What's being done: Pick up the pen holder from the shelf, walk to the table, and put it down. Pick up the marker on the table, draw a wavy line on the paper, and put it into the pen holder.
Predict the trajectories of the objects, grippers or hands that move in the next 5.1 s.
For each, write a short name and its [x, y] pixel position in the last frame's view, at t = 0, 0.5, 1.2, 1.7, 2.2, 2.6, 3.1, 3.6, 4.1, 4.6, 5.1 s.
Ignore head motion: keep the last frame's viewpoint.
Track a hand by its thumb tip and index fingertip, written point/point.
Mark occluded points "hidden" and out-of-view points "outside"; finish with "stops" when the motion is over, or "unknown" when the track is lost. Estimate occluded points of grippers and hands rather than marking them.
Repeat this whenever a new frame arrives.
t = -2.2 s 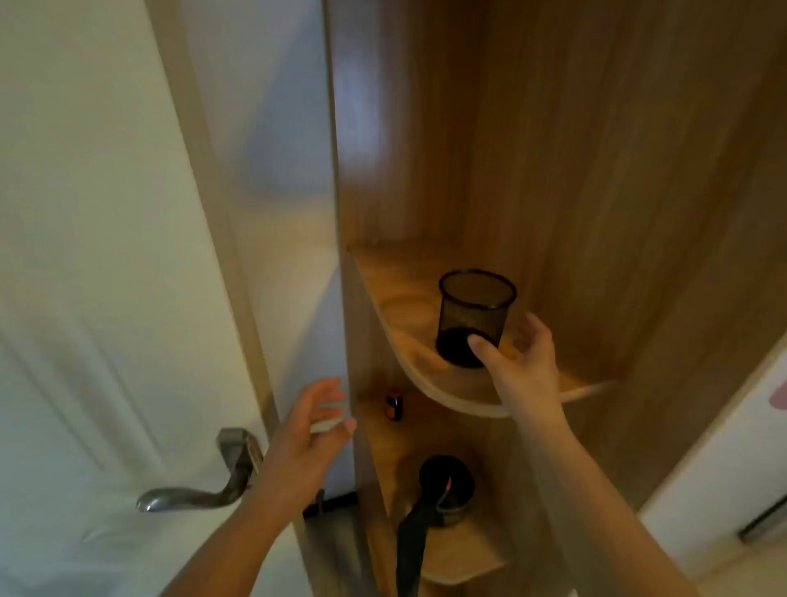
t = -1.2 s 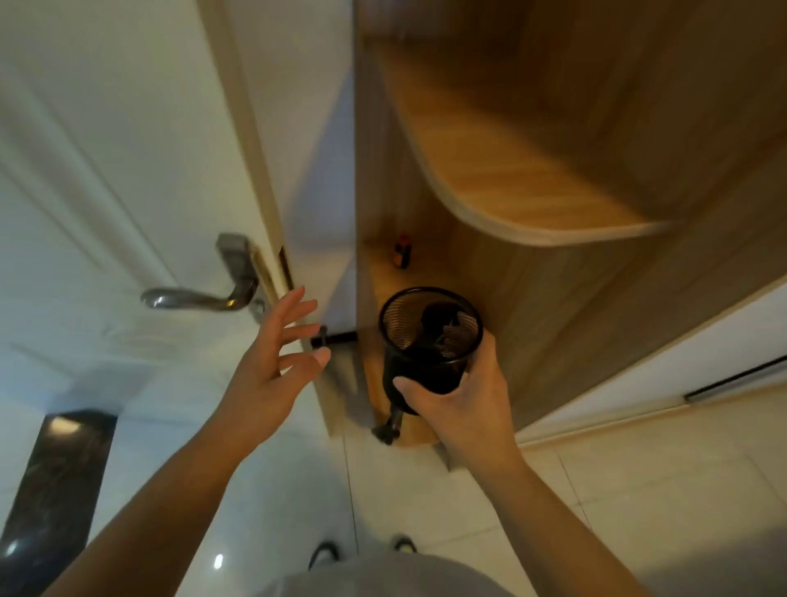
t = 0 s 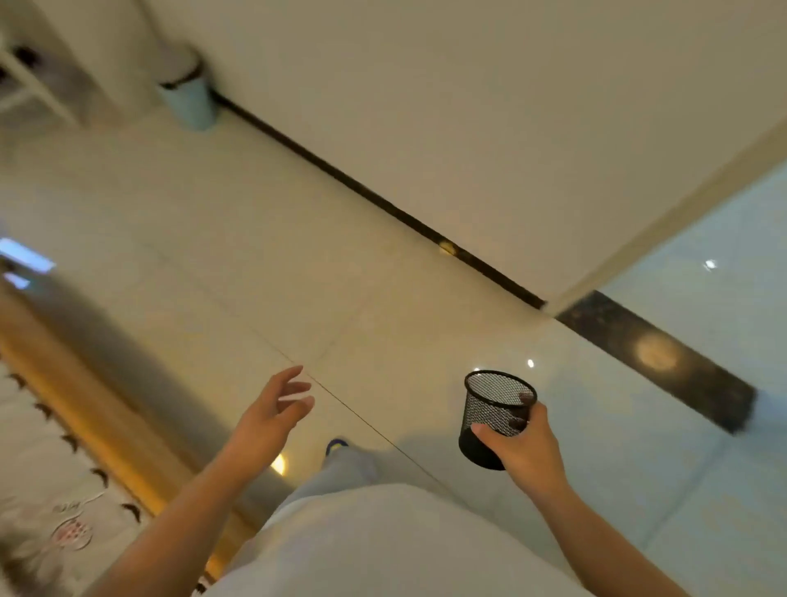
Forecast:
black mesh pen holder: [496, 418] [266, 243] [50, 66] outside outside outside outside outside outside outside outside
left hand: [313, 397]/[306, 365] [86, 239]/[78, 225] outside outside outside outside outside outside outside outside outside
right hand: [471, 423]/[513, 392] [243, 252]/[277, 229] [32, 72]/[56, 58] outside outside outside outside outside outside outside outside

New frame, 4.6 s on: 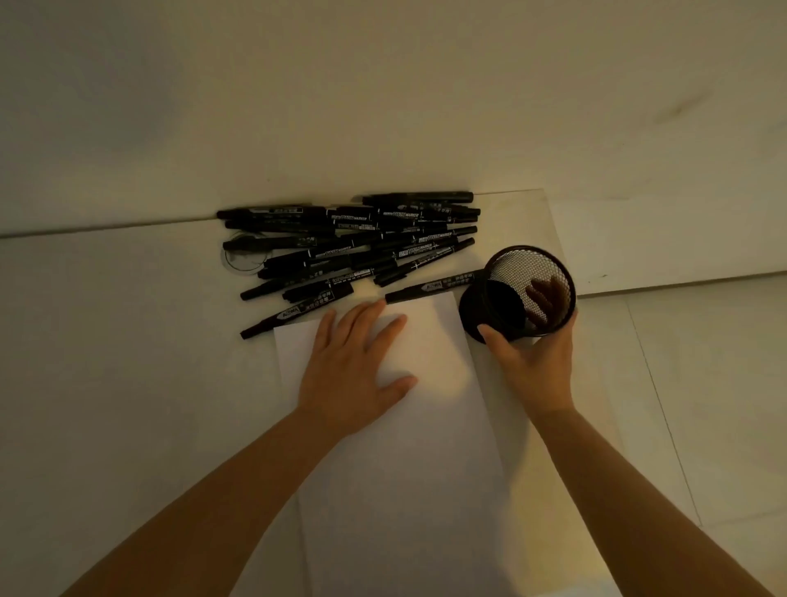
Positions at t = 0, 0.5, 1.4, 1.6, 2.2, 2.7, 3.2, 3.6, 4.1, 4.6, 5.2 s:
black marker: [433, 287] [433, 287] [433, 287] [433, 287] [430, 271] [428, 430] [385, 444] [386, 480] [387, 364] [335, 338] [364, 332]
left hand: [413, 371]/[398, 313] [406, 371]/[399, 311] [405, 347]/[397, 299] [404, 299]/[404, 263] [405, 270]/[393, 255] [391, 439]/[398, 452] [338, 467]/[330, 434] [332, 482]/[329, 529] [295, 400]/[303, 365] [291, 397]/[300, 368] [287, 400]/[297, 378]
right hand: [478, 329]/[542, 282] [490, 317]/[551, 273] [496, 314]/[555, 270] [494, 322]/[561, 276] [535, 338]/[588, 307] [419, 384]/[411, 398] [361, 406]/[352, 439] [353, 448]/[377, 471] [349, 347]/[346, 351] [307, 326]/[308, 335] [335, 315]/[338, 327]

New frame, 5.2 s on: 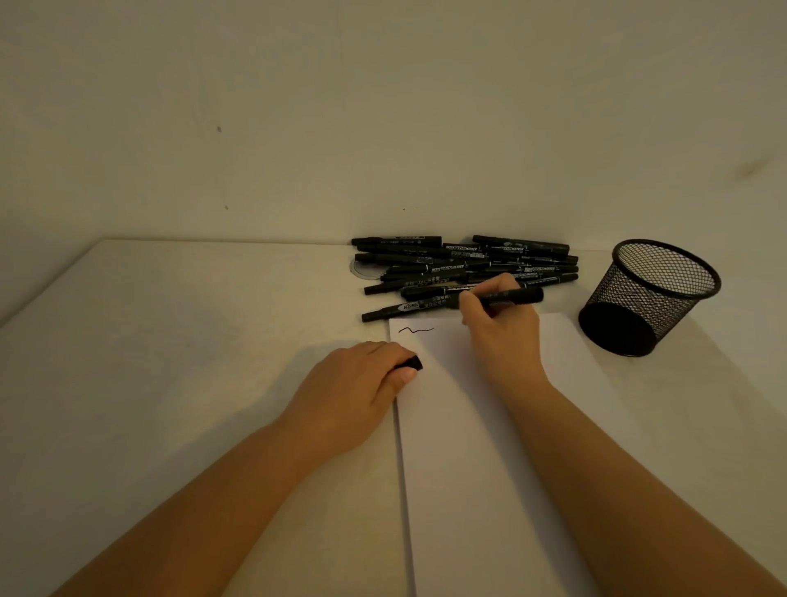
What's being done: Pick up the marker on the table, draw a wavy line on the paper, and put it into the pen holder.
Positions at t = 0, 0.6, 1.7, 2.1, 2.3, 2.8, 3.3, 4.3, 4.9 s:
black marker: [494, 299] [471, 315] [476, 342] [474, 322] [434, 326] [562, 233] [696, 255] [675, 291] [675, 291]
black marker: [409, 308] [409, 308] [409, 308] [409, 308] [409, 308] [409, 308] [427, 306] [576, 325] [584, 316]
left hand: [410, 363]/[415, 358] [406, 356]/[408, 367] [418, 356]/[412, 398] [410, 328]/[416, 372] [390, 331]/[388, 352] [434, 252]/[431, 242] [399, 302]/[394, 300] [516, 334]/[536, 338] [383, 341]/[392, 374]
right hand: [462, 293]/[468, 296] [456, 298]/[446, 319] [440, 325]/[452, 351] [449, 287]/[448, 318] [479, 275]/[471, 273] [551, 241]/[553, 218] [688, 250]/[729, 221] [550, 279]/[540, 321] [558, 298]/[546, 320]

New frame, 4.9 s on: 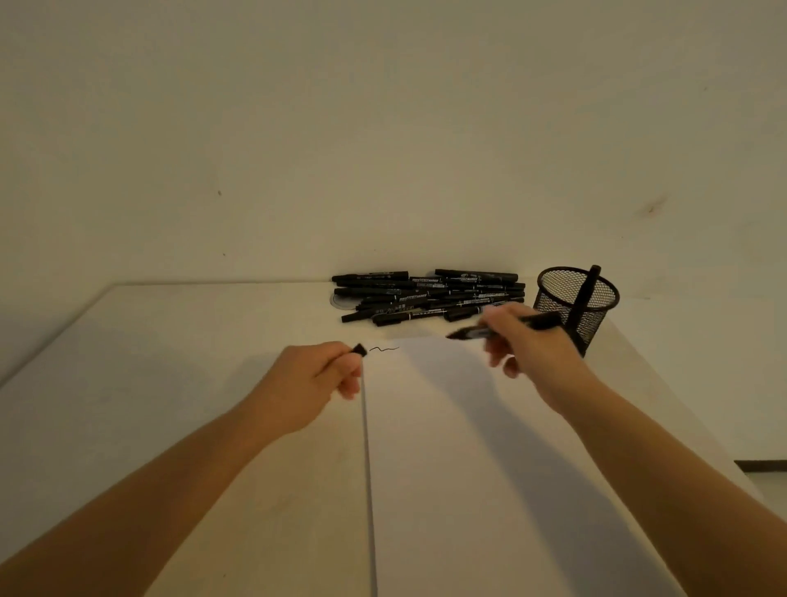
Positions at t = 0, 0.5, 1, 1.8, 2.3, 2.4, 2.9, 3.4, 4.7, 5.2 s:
black marker: [504, 326] [465, 327] [458, 327] [433, 341] [445, 347] [446, 348] [447, 351] [414, 344] [588, 277] [550, 294]
black marker: [385, 311] [385, 311] [385, 311] [385, 311] [385, 311] [385, 311] [385, 311] [385, 311] [395, 302] [407, 290]
left hand: [350, 355]/[358, 381] [407, 376]/[403, 381] [408, 368]/[396, 383] [403, 365]/[405, 375] [404, 358]/[401, 375] [405, 359]/[400, 381] [400, 365]/[391, 400] [376, 348]/[369, 380] [365, 311]/[360, 308] [378, 305]/[375, 301]
right hand: [487, 314]/[479, 332] [445, 321]/[444, 328] [435, 322]/[436, 325] [419, 329]/[417, 341] [431, 328]/[425, 349] [430, 329]/[426, 352] [423, 338]/[423, 360] [423, 319]/[427, 302] [601, 250]/[596, 235] [579, 251]/[568, 262]

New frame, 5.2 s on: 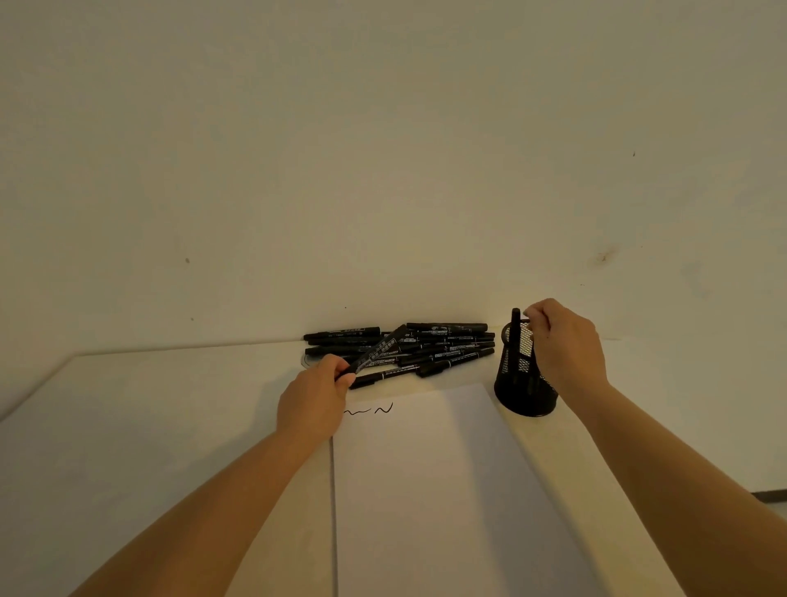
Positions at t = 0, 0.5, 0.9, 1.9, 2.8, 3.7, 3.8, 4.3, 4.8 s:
black marker: [375, 351] [404, 351] [436, 395] [442, 371] [454, 379] [439, 404] [439, 407] [443, 416] [398, 401]
left hand: [347, 367]/[345, 362] [378, 373]/[383, 373] [411, 409]/[406, 400] [399, 429]/[399, 452] [400, 428]/[399, 444] [397, 422]/[398, 439] [396, 425]/[397, 446] [396, 433]/[395, 463] [362, 407]/[370, 407]
right hand: [536, 307]/[528, 316] [495, 318]/[494, 304] [421, 370]/[412, 398] [422, 368]/[417, 372] [442, 368]/[435, 377] [419, 384]/[417, 410] [420, 388]/[420, 412] [413, 403]/[421, 424] [432, 368]/[433, 388]

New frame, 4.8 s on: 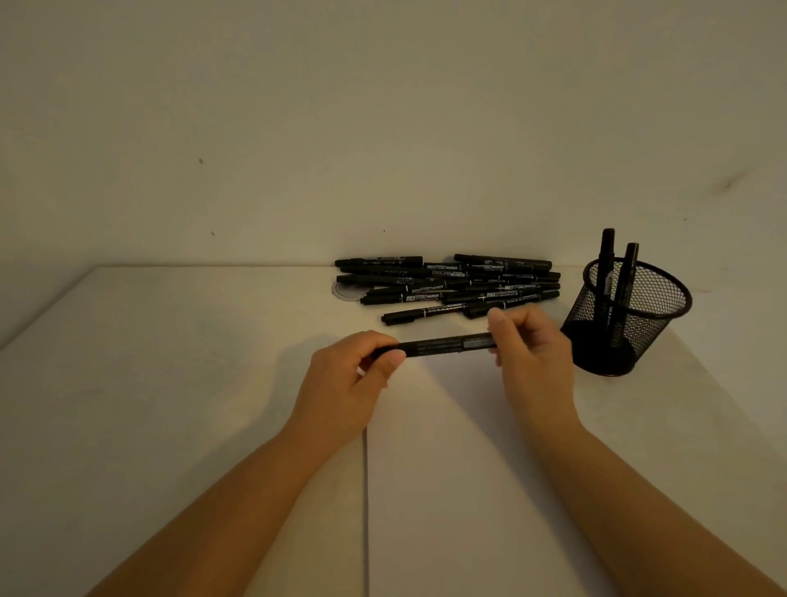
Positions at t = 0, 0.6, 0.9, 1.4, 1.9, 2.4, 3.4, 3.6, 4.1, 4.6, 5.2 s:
black marker: [445, 346] [509, 285] [657, 222] [648, 280] [623, 287] [617, 290] [603, 297] stops
black marker: [384, 279] [384, 279] [384, 279] [403, 279] [395, 284] [416, 260] [607, 518] [753, 415] [598, 392] [518, 331] [548, 317]
left hand: [400, 349]/[409, 349] [416, 279]/[422, 297] [367, 270]/[374, 258] [361, 282]/[357, 265] [352, 284]/[348, 282] [368, 275]/[368, 277] [476, 468]/[465, 522] [378, 421]/[365, 465] [457, 398]/[461, 391] [456, 408]/[468, 390] [450, 398]/[447, 397]
right hand: [489, 310]/[489, 335] [496, 303]/[499, 277] [639, 213]/[693, 154] [653, 262]/[679, 229] [621, 264]/[620, 253] [594, 268]/[597, 243] [501, 427]/[501, 469] [645, 357]/[634, 385] [564, 343]/[543, 364] [494, 319]/[490, 327] [514, 304]/[511, 309]

